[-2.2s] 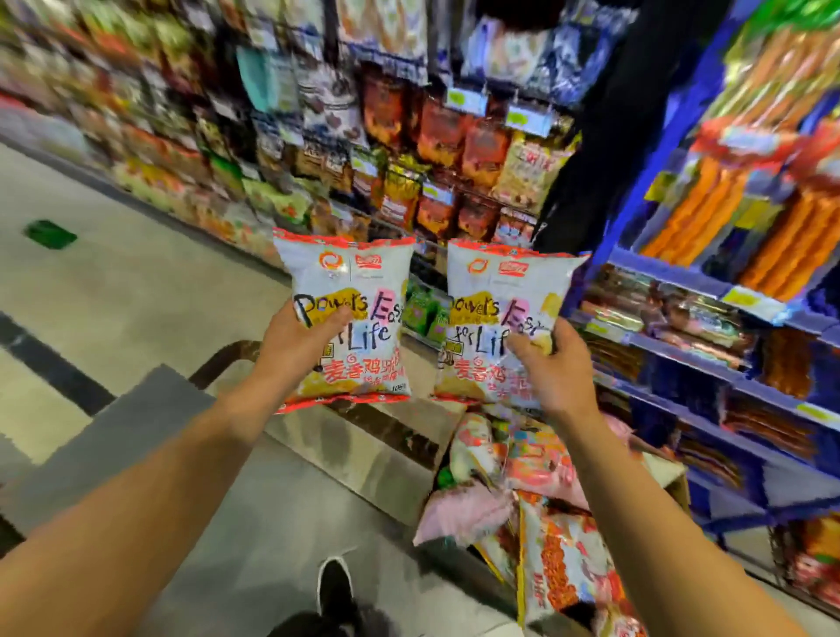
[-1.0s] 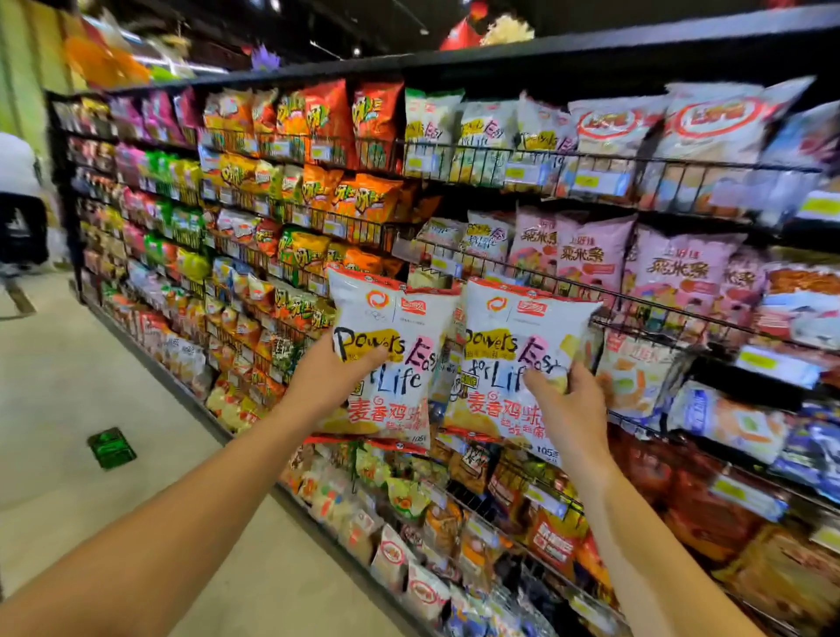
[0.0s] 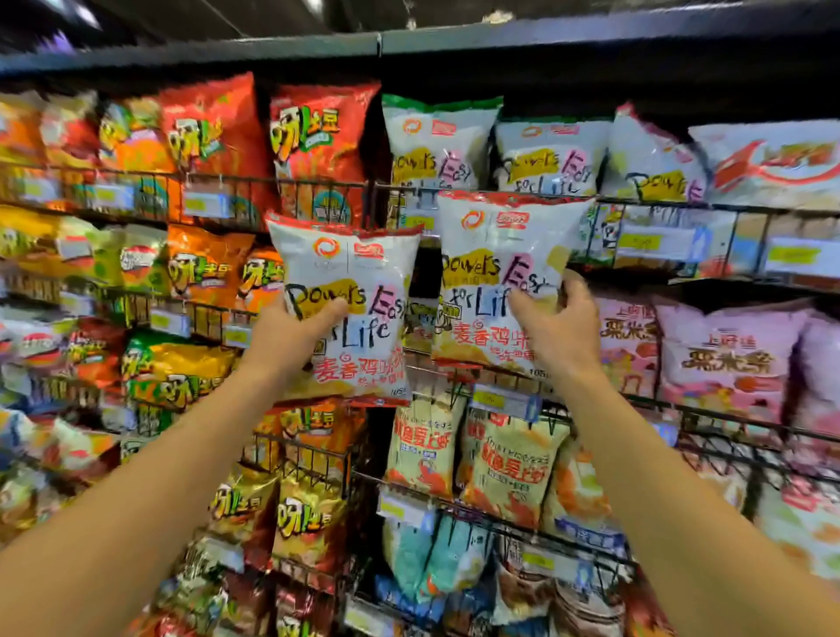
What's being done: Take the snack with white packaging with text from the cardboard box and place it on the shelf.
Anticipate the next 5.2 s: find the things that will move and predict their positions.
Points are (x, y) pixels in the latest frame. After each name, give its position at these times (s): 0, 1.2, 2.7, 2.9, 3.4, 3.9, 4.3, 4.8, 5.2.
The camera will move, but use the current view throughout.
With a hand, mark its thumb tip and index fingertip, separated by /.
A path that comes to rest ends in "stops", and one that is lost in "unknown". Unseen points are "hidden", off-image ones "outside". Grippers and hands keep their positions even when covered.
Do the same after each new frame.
white snack bag with text and red trim: (345, 311) (324, 295) (534, 274) (571, 284) (535, 332) (529, 333) stops
white snack bag with text and red trim: (501, 282) (433, 323) (424, 325) (437, 325) (430, 322) (436, 327) (434, 326) (427, 331) (432, 341)
left hand: (341, 297)/(309, 284) (319, 286)/(312, 276) (436, 309)/(414, 281) (434, 312)/(397, 283) (434, 306)/(389, 275) (439, 317)/(409, 272) (434, 318)/(408, 279) (422, 326)/(397, 287) (515, 467)/(499, 402)
right hand: (513, 288)/(540, 271) (443, 315)/(474, 309) (548, 286)/(584, 270) (581, 296)/(618, 278) (543, 334)/(572, 316) (535, 352)/(549, 330) (534, 355)/(544, 348) (540, 381)/(589, 361) (584, 510)/(621, 448)

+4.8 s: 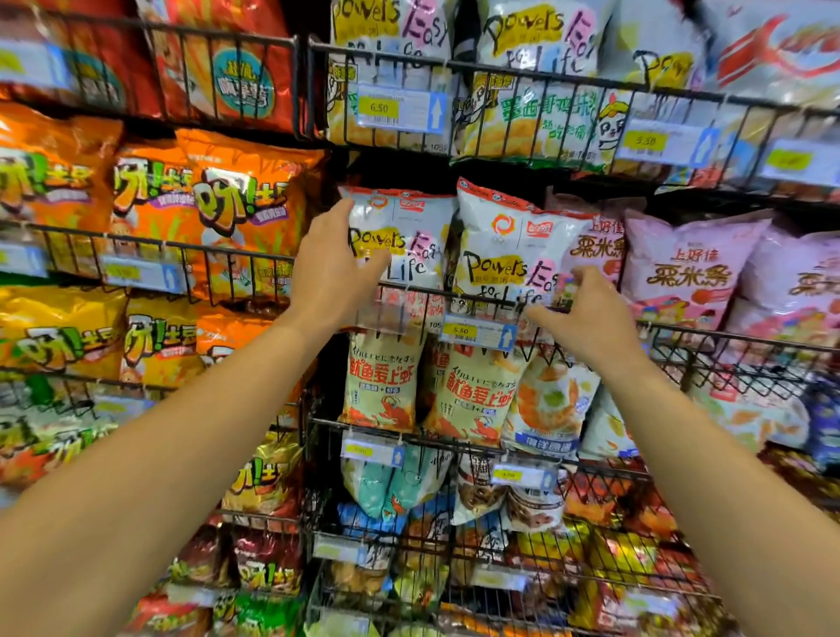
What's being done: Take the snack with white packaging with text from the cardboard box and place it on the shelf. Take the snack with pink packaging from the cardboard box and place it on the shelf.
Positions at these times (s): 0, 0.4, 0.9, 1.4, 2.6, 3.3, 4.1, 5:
left hand: (388, 246)/(349, 195) (511, 401)/(488, 332) outside unknown
right hand: (522, 304)/(569, 278) (579, 434)/(612, 368) outside unknown

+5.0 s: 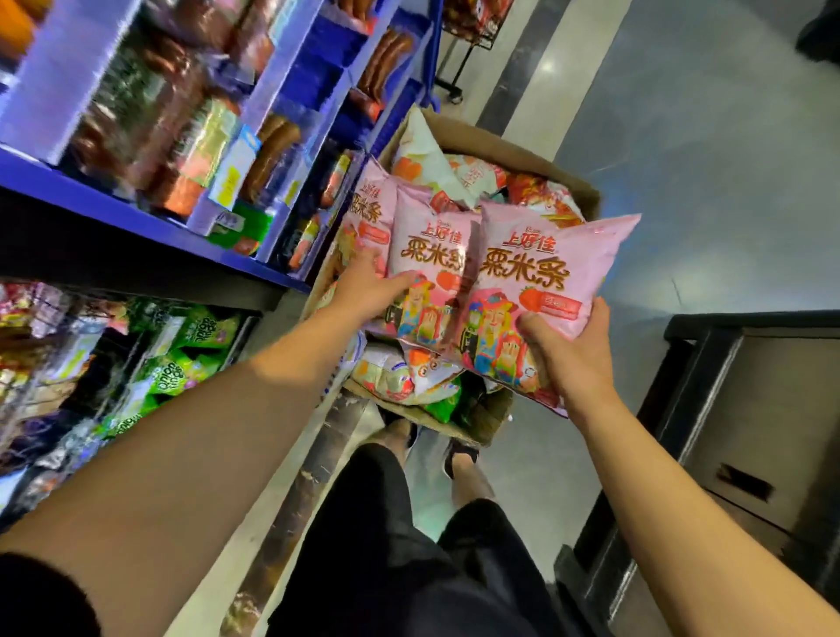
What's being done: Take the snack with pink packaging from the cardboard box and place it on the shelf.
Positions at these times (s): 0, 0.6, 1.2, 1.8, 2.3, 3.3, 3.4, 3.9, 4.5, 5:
pink corn stick snack bag: (532, 299) (578, 329) outside hidden hidden hidden hidden hidden hidden hidden
pink corn stick snack bag: (427, 269) (388, 290) outside hidden hidden hidden hidden hidden hidden hidden
left hand: (418, 271)/(384, 252) (385, 315)/(356, 305) outside unknown
right hand: (518, 318)/(563, 296) (557, 350)/(620, 311) outside unknown

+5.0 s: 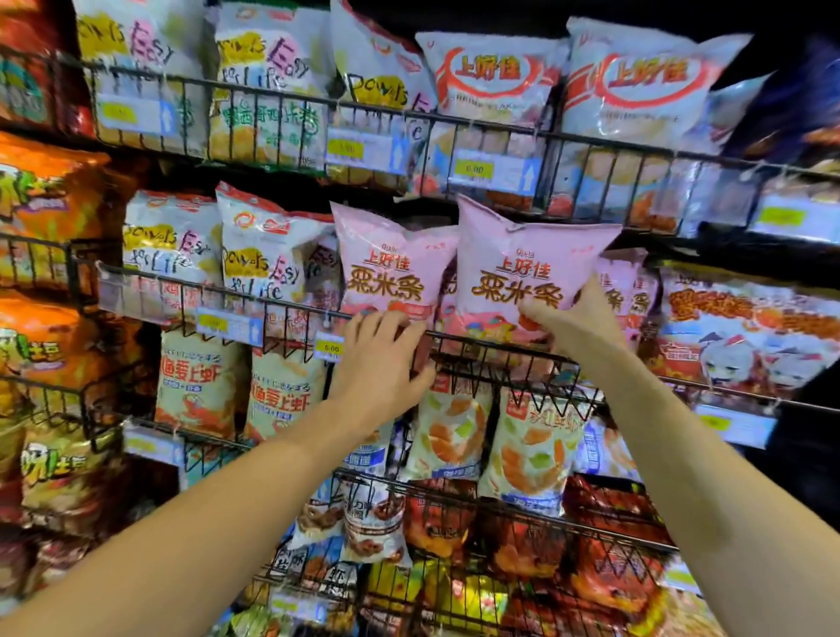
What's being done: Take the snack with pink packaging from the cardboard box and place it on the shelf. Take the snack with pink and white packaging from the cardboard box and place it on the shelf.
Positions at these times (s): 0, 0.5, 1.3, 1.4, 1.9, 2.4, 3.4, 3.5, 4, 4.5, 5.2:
pink corn stick snack bag: (521, 286) (501, 298) (517, 294) stops
left hand: (430, 364)/(415, 329) (420, 322)/(413, 261) (412, 320)/(402, 258) (418, 346)/(409, 279) outside unknown
right hand: (514, 302)/(552, 277) (500, 307)/(559, 292) (491, 334)/(505, 272) (492, 368)/(511, 300) outside unknown

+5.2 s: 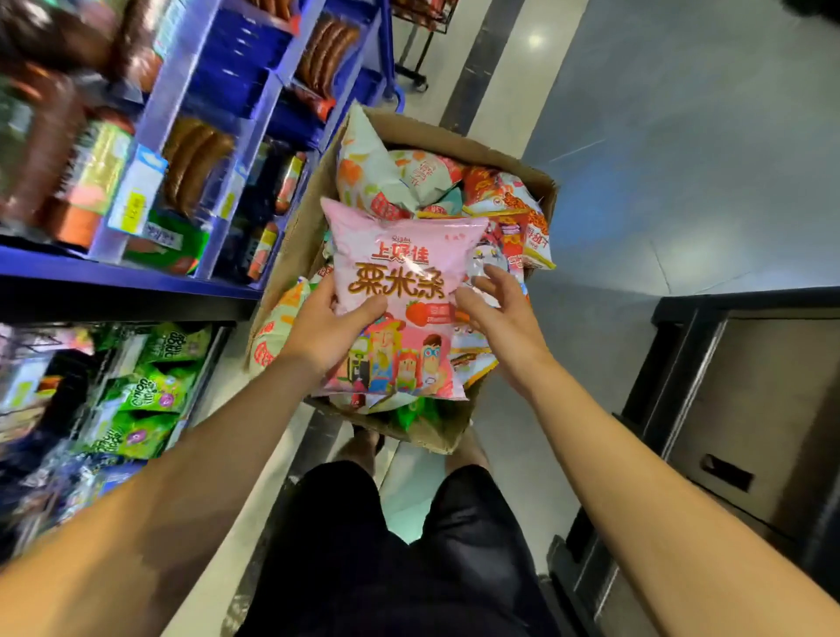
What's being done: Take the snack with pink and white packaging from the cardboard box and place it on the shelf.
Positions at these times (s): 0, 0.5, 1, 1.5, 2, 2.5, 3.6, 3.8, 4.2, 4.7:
pink corn stick snack bag: (396, 305) (368, 343) (367, 387) (311, 468) outside hidden hidden hidden hidden hidden
white and orange cartoon snack bag: (505, 204) (505, 204) (492, 207) (483, 331) (356, 497) outside hidden hidden hidden hidden
white and orange cartoon snack bag: (488, 269) (479, 297) (464, 316) hidden hidden hidden hidden hidden hidden hidden
left hand: (382, 297)/(370, 276) (361, 336)/(345, 338) (356, 386)/(337, 383) (289, 483)/(265, 463) outside unknown
right hand: (449, 293)/(477, 268) (474, 313)/(420, 272) (488, 308)/(477, 261) (480, 395)/(499, 355) outside/(374, 634) unknown

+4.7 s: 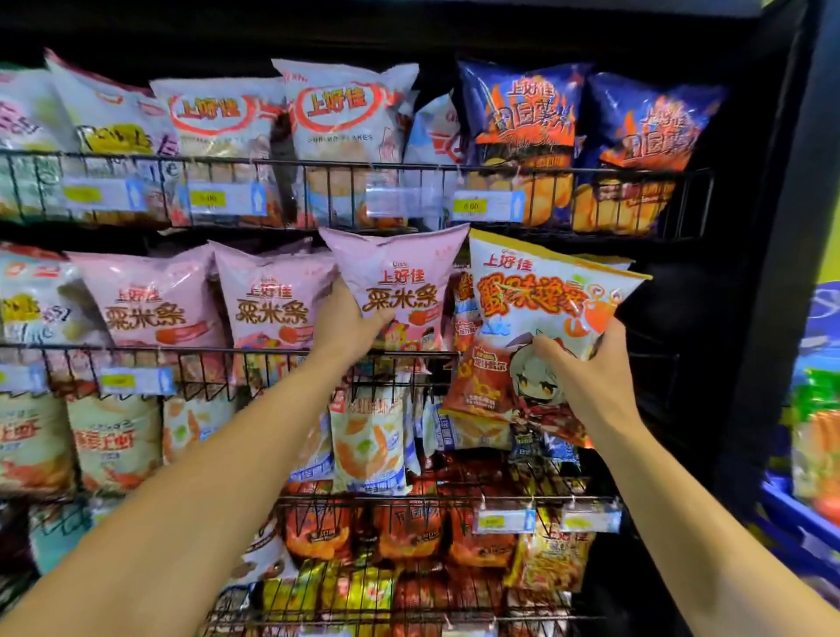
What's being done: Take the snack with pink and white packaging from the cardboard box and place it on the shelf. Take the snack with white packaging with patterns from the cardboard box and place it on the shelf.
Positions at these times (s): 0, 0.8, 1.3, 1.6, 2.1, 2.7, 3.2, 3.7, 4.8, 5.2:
pink corn stick snack bag: (394, 296) (415, 312) (415, 312) (415, 312) (415, 312) (415, 312) (415, 312) (415, 312) hidden hidden
white and orange cartoon snack bag: (538, 335) (550, 339) (558, 332) (566, 291) (607, 253) (516, 302) (500, 305) (505, 307) hidden hidden
left hand: (394, 309)/(363, 277) (416, 336)/(413, 278) (425, 328)/(404, 272) (528, 345)/(489, 290) (486, 362)/(469, 315) (457, 405)/(458, 349) (455, 404)/(454, 351) (471, 390)/(462, 340) unknown
right hand: (535, 337)/(574, 308) (547, 328)/(578, 300) (553, 330)/(575, 305) (562, 304)/(586, 273) (598, 273)/(623, 256) (528, 313)/(547, 299) (507, 315)/(519, 270) (505, 355)/(504, 311) unknown

